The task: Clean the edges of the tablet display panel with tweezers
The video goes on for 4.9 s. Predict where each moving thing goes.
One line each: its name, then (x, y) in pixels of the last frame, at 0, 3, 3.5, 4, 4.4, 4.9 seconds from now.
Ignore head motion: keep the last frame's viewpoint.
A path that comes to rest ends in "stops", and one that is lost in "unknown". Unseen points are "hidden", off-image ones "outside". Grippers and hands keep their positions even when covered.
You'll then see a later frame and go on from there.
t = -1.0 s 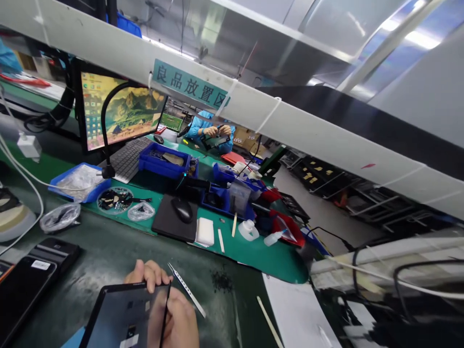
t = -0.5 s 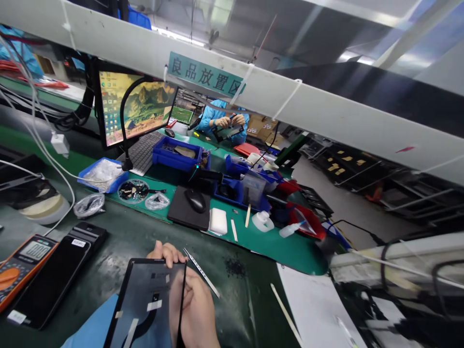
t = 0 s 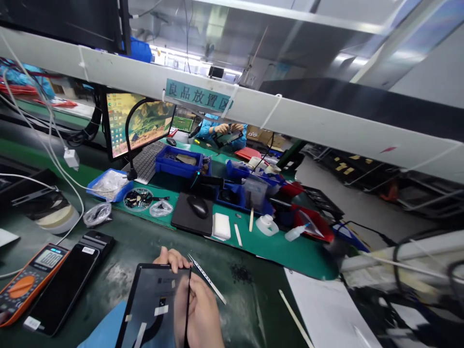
black tablet display panel: (155, 309) (154, 308) (146, 310) (156, 311) (153, 319) (152, 319)

